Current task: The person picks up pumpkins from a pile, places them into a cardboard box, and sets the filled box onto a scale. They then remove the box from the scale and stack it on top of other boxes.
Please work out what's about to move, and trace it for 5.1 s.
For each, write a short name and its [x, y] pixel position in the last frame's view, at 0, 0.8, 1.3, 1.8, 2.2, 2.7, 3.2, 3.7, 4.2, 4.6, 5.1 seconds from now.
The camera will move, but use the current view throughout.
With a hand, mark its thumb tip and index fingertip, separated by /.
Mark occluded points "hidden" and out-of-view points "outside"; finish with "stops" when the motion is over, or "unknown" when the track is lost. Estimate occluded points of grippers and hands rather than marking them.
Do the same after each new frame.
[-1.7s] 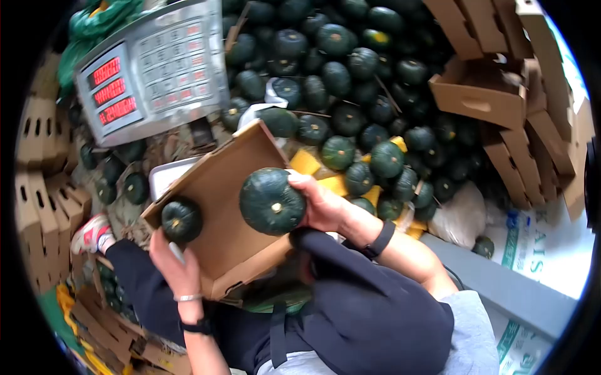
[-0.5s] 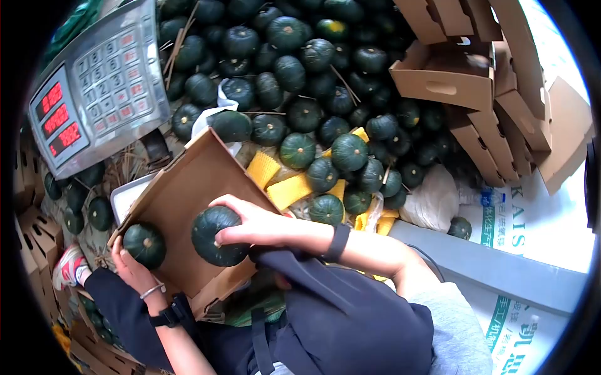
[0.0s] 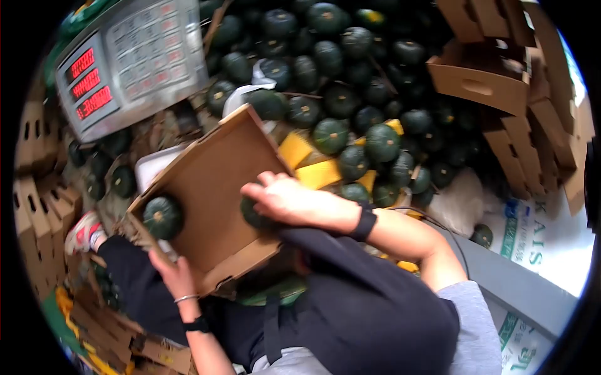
cardboard box: [211, 202] [226, 175] [204, 195] [217, 191] [217, 191] [217, 191] [217, 191] [217, 191] [217, 191] [217, 191] [204, 205]
dark green pumpkin: [259, 210] [262, 200] [264, 194] [267, 201] stops
dark green pumpkin: [381, 142] [381, 142] [381, 142] [333, 171] [225, 264] [189, 189] stops
dark green pumpkin: [266, 104] [266, 104] [266, 104] [266, 104] [266, 104] [283, 106] [222, 148] [228, 155] stops
dark green pumpkin: [328, 58] [328, 58] [328, 58] [328, 58] [328, 58] [328, 58] [328, 58] [329, 53] [246, 258] [198, 251] [191, 251]
dark green pumpkin: [340, 100] [340, 100] [340, 100] [340, 100] [340, 100] [340, 100] [340, 100] [340, 100] [340, 100] [345, 99] [220, 230]
left hand: [175, 259]/[150, 247] [174, 253]/[167, 245] [159, 253]/[153, 243] [204, 252]/[196, 202] [185, 250]/[221, 231] [168, 183]/[174, 162] [209, 196]/[184, 165] [217, 202]/[202, 179] [204, 244]/[233, 224] [198, 254]/[181, 236] [183, 272]/[166, 258]
right hand: [261, 209]/[250, 191] [209, 269]/[189, 259] [277, 213]/[267, 197] [360, 160]/[335, 143] [328, 110]/[337, 82] [290, 104]/[282, 94] [230, 155]/[232, 120] [326, 66]/[334, 40] [336, 120]/[347, 101] [363, 96]/[347, 78] [222, 247]/[207, 209]

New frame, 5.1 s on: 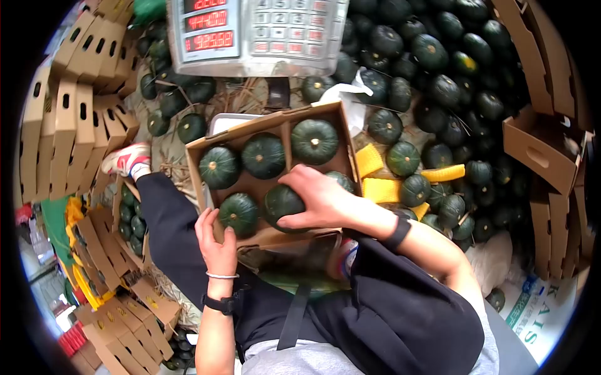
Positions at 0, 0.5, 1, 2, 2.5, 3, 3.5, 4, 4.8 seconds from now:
cardboard box: [274, 178] [274, 181] [275, 181] [118, 230] [122, 226] [126, 220] stops
cardboard box: hidden hidden hidden hidden hidden hidden [573, 165] [258, 181] [283, 186]
dark green pumpkin: [220, 167] [220, 167] [219, 169] [103, 246] hidden hidden hidden hidden hidden
dark green pumpkin: [338, 185] [338, 185] [336, 197] [130, 211] hidden hidden hidden hidden hidden
dark green pumpkin: [263, 156] [263, 156] [265, 155] [102, 225] hidden hidden hidden hidden hidden
dark green pumpkin: [315, 142] [315, 142] [319, 143] [109, 192] hidden hidden hidden hidden hidden
dark green pumpkin: [239, 214] [239, 214] [238, 217] [123, 262] hidden hidden hidden hidden hidden
dark green pumpkin: [285, 206] [284, 205] [284, 206] [123, 243] hidden hidden hidden hidden hidden
dark green pumpkin: hidden hidden hidden hidden hidden [464, 217] [464, 217] [466, 212] [312, 219]
left hand: [227, 231]/[216, 212] [214, 263]/[199, 250] [235, 239]/[236, 233] [125, 296]/[128, 287] unknown
right hand: [285, 221]/[284, 182] [436, 176]/[449, 158] [345, 183]/[348, 170] [239, 252]/[234, 208] unknown

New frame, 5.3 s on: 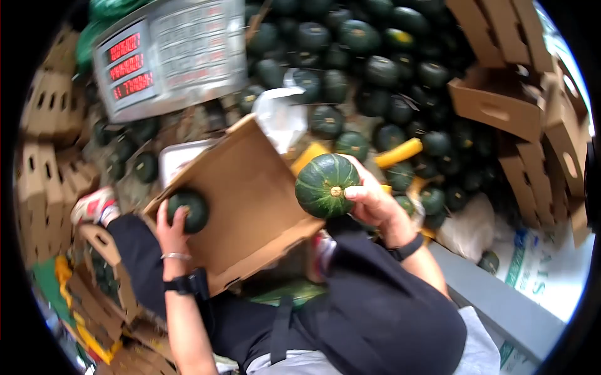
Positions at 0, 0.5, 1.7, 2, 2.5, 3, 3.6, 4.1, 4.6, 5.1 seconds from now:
cardboard box: [235, 206] [231, 205] [230, 182] stops
dark green pumpkin: [186, 211] [174, 189] stops
dark green pumpkin: [328, 186] [207, 183] [209, 164] stops
dark green pumpkin: [351, 146] [351, 146] [267, 244] [234, 246] [207, 226] [194, 226] stops
dark green pumpkin: [389, 137] [389, 137] [386, 138] [378, 140] [314, 174] [227, 206] stops
dark green pumpkin: [436, 143] [436, 143] [436, 143] [436, 143] [436, 143] [436, 143] [414, 149] [269, 235] [239, 213] [271, 198]
dark green pumpkin: hidden hidden hidden hidden hidden hidden hidden [418, 160] [334, 159] [248, 144]
left hand: [180, 209]/[171, 198] [184, 255]/[174, 245] [249, 245]/[278, 207] [206, 238]/[233, 218] [202, 226]/[194, 214] [181, 235]/[171, 217] [261, 209]/[257, 186] [245, 236]/[256, 214] [236, 215]/[225, 199] [271, 220]/[273, 214]
right hand: [346, 190]/[329, 158] [214, 196]/[207, 182] [376, 148]/[399, 126] [370, 155]/[384, 126] [324, 171]/[315, 150] [296, 183]/[298, 180] [423, 143]/[414, 133] [422, 161]/[420, 151] [347, 160]/[337, 141] [303, 154]/[287, 143]

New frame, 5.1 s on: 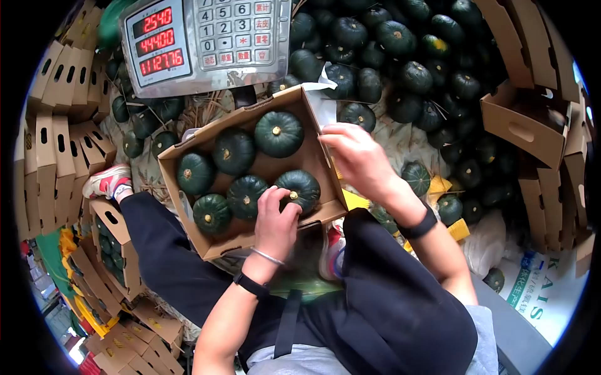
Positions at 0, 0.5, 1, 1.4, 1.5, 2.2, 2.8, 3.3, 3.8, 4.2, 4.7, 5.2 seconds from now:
cardboard box: [252, 172] [252, 172] [252, 172] [252, 172] [252, 172] [252, 172] [252, 172] [252, 172] [252, 172] [252, 172] [256, 175] [235, 232]
dark green pumpkin: [195, 173] [195, 173] [195, 173] [195, 173] [195, 173] [195, 173] [195, 173] [195, 173] [195, 173] [195, 173] [195, 173] [155, 255]
dark green pumpkin: [234, 151] [234, 151] [234, 151] [234, 151] [234, 151] [234, 151] [234, 151] [234, 151] [234, 151] [234, 151] [234, 151] [180, 232]
dark green pumpkin: [212, 214] [212, 214] [212, 214] [212, 214] [212, 214] [212, 214] [212, 214] [212, 214] [212, 214] [212, 214] [212, 214] [178, 294]
dark green pumpkin: [248, 197] [248, 197] [248, 197] [248, 197] [248, 197] [248, 197] [248, 197] [248, 197] [248, 197] [248, 197] [248, 197] [209, 277]
dark green pumpkin: [297, 192] [295, 192] [295, 192] [295, 192] [295, 192] [300, 191] [307, 192] [264, 246] [265, 269] [336, 239] hidden hidden
dark green pumpkin: [279, 134] [279, 134] [279, 134] [279, 134] [279, 134] [279, 134] [279, 134] [279, 134] [279, 134] [279, 134] [279, 134] [226, 193]
dark green pumpkin: [357, 117] [353, 118] [371, 187] [371, 187] [371, 187] [371, 187] [371, 187] [371, 187] hidden hidden hidden hidden
dark green pumpkin: [405, 107] [405, 107] [405, 107] [399, 113] [406, 140] [387, 161] [387, 161] [387, 161] [387, 161] [387, 161] hidden hidden
dark green pumpkin: [415, 77] [415, 77] [415, 77] [415, 77] [415, 77] [436, 81] [392, 126] [392, 126] [392, 126] [392, 126] hidden hidden
dark green pumpkin: hidden hidden hidden hidden hidden hidden [425, 73] [385, 140] [303, 185] [303, 185] [303, 185] [272, 251]
left hand: [295, 214]/[298, 208] [251, 230]/[253, 221] [262, 233]/[266, 226] [270, 230]/[273, 222] [265, 226]/[269, 220] [313, 209]/[294, 166] [320, 212]/[297, 163] [294, 268]/[242, 219] [288, 288]/[247, 248] [315, 293]/[299, 251] [210, 243]/[207, 236] [193, 319]/[189, 299]
right hand: [338, 152]/[324, 139] [351, 139]/[355, 104] [396, 132]/[417, 123] [408, 112]/[409, 109] [426, 142]/[408, 131] [435, 88]/[441, 76] [426, 64]/[441, 67] [422, 130]/[387, 115] [312, 164]/[311, 158] [337, 252]/[325, 204] [343, 166]/[346, 138] [275, 221]/[258, 187]

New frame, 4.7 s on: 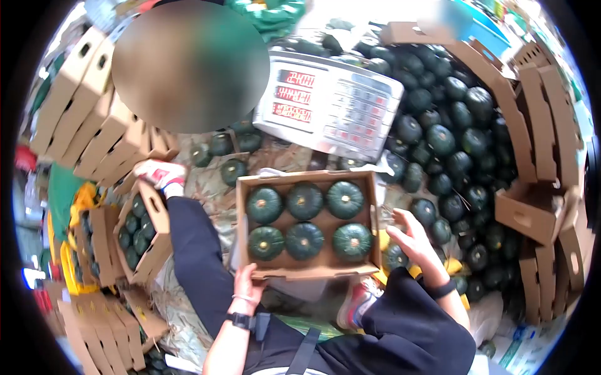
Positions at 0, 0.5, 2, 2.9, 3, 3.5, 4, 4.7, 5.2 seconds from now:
cardboard box: [308, 225] [276, 265] hidden [153, 219] stops
cardboard box: hidden hidden hidden [312, 225] [288, 226] [299, 234] [337, 220] [298, 225] [304, 232]
dark green pumpkin: [264, 205] [212, 254] hidden hidden hidden hidden hidden hidden hidden
dark green pumpkin: [304, 201] [252, 243] hidden hidden hidden hidden hidden hidden hidden
dark green pumpkin: [266, 243] [221, 293] hidden hidden hidden hidden hidden hidden hidden
dark green pumpkin: [304, 241] [263, 287] hidden hidden hidden hidden hidden hidden hidden
dark green pumpkin: [345, 200] [304, 227] hidden hidden hidden hidden hidden hidden hidden
dark green pumpkin: [352, 242] [328, 278] hidden hidden hidden hidden hidden hidden hidden
dark green pumpkin: hidden hidden [440, 219] [440, 219] [440, 219] [431, 206] [326, 262] [269, 208] [269, 208]
dark green pumpkin: [393, 167] [393, 167] [393, 167] [393, 167] [393, 167] [393, 167] [390, 161] [346, 218] [308, 208]
left hand: [255, 265]/[250, 260] [216, 321]/[217, 304] [148, 212]/[138, 207] [241, 273]/[236, 258] [237, 275]/[235, 264] [235, 242]/[230, 219] [296, 251]/[318, 245] [238, 234]/[217, 210] [268, 246]/[257, 215]
right hand: [389, 231]/[395, 212] [346, 253]/[337, 228] unknown

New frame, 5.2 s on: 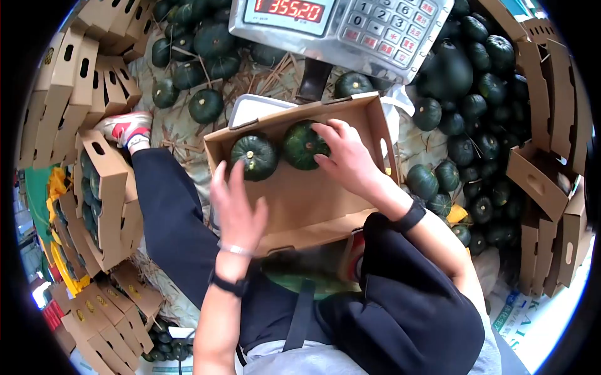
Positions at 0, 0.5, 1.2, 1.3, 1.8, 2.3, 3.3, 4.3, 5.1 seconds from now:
cardboard box: [302, 176] [302, 176] [294, 173] [291, 171] [293, 173] [302, 170] stops
dark green pumpkin: [306, 144] [305, 141] [291, 148] [284, 147] [295, 145] stops
green pumpkin with orange patch: hidden hidden hidden hidden hidden [490, 151] [282, 206] [403, 223] hidden
dark green pumpkin: hidden hidden hidden hidden hidden hidden [459, 137] [478, 151] hidden
dark green pumpkin: hidden hidden hidden hidden hidden hidden hidden [480, 192] [300, 188]
left hand: [256, 200]/[239, 161] [236, 157]/[230, 148] [230, 204]/[209, 177] [237, 211]/[216, 187] [216, 207]/[206, 178] [365, 206]/[352, 171] [271, 216]/[263, 189] [430, 209]/[416, 183] [300, 193]/[281, 172]
right hand: [320, 157]/[318, 126] [306, 165]/[311, 117] [302, 171]/[297, 132] [296, 161]/[286, 128] [481, 143]/[487, 135] [496, 159]/[485, 145] [479, 141]/[468, 121] [485, 201]/[483, 190] [475, 219]/[494, 206]

